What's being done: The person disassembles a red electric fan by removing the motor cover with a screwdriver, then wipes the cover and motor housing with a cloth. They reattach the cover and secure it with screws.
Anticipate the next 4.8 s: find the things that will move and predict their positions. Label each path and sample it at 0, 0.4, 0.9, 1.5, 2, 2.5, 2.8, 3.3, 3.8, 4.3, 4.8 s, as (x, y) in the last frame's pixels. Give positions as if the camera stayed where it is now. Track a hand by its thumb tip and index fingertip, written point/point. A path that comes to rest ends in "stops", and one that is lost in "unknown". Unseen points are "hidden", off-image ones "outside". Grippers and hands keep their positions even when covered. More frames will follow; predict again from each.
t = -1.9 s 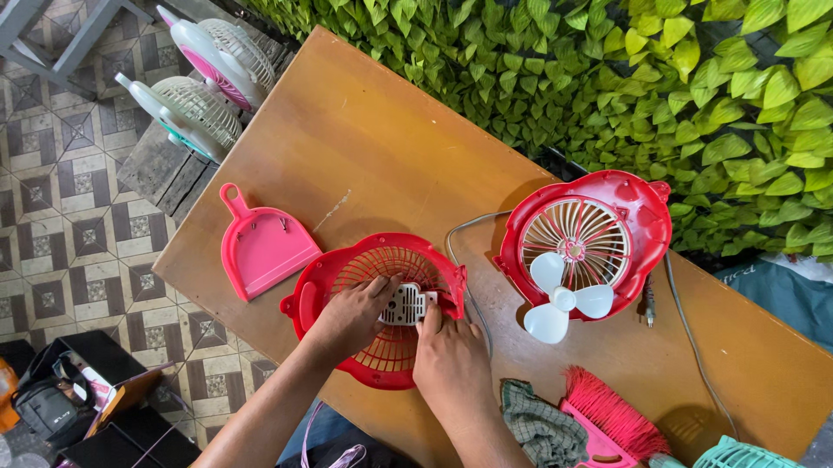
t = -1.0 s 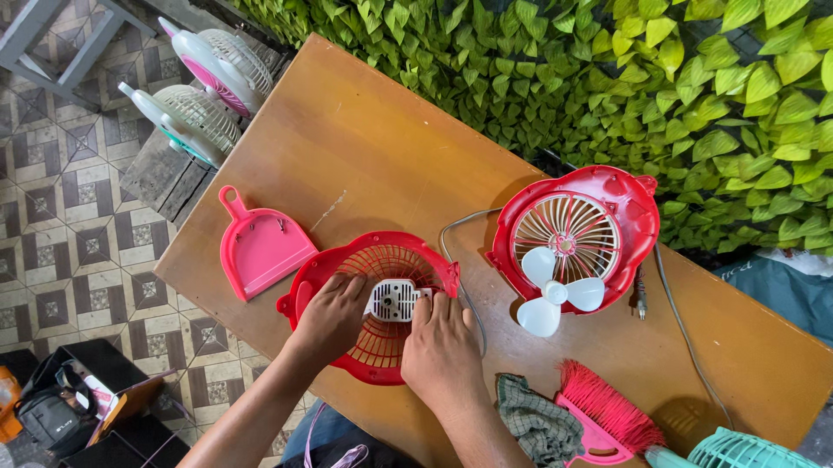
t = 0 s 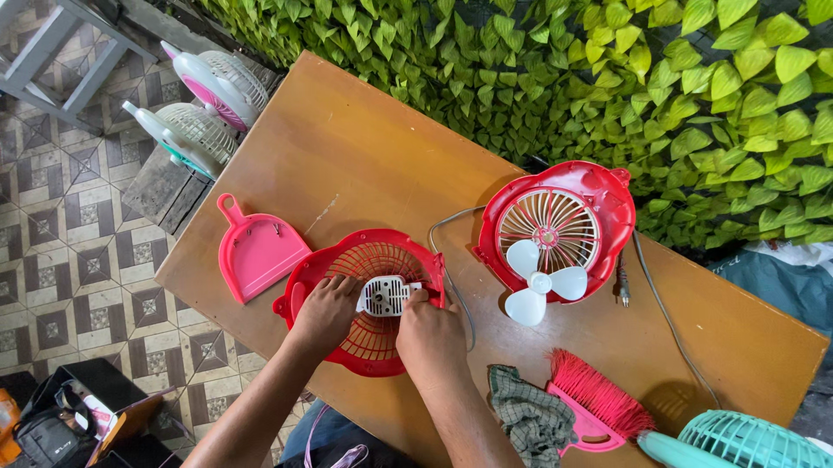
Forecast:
yellow and black screwdriver: hidden (442, 340) (457, 409) (442, 398) (432, 397) (434, 397) (443, 402) (361, 408) (322, 365) (327, 316) (327, 312)
small metal screw: hidden hidden hidden hidden hidden hidden (243, 273) (299, 360) (323, 351) hidden hidden
left hand: (358, 315)/(359, 283) (352, 313)/(358, 288) (298, 311)/(298, 297) (268, 251)/(271, 241) (261, 239)/(264, 230) (271, 238)/(268, 233) (262, 267)/(258, 266) (297, 361)/(300, 361) (318, 349)/(325, 356) (292, 329)/(299, 326) (286, 329)/(298, 329)
right hand: (417, 315)/(422, 301) (445, 353)/(450, 333) (470, 418)/(461, 411) (439, 394)/(437, 389) (428, 396)/(429, 389) (430, 395)/(431, 391) (439, 401)/(440, 398) (359, 398)/(369, 392) (322, 369)/(324, 353) (335, 328)/(337, 313) (339, 326)/(340, 310)

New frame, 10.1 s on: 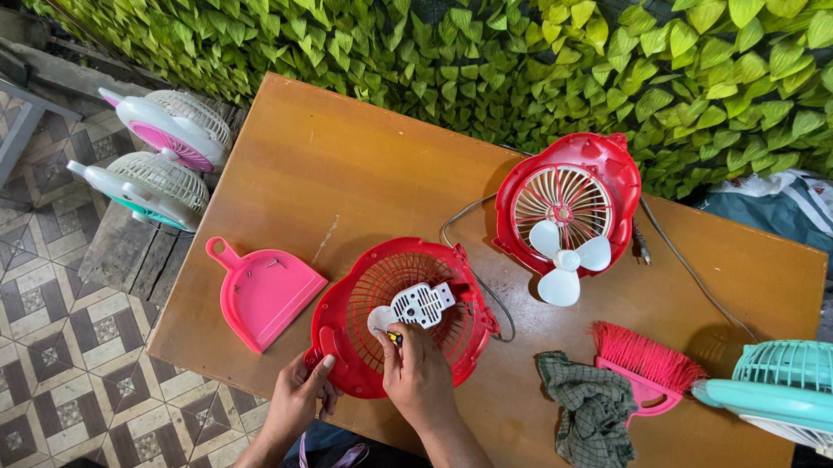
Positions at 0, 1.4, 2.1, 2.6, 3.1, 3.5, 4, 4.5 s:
right hand: (380, 338)/(393, 326) (381, 329)/(403, 336) (352, 352)/(366, 333) (353, 357)/(366, 342) (352, 346)/(373, 316) (353, 347)/(382, 310) (353, 348)/(370, 323) (348, 352)/(367, 327)

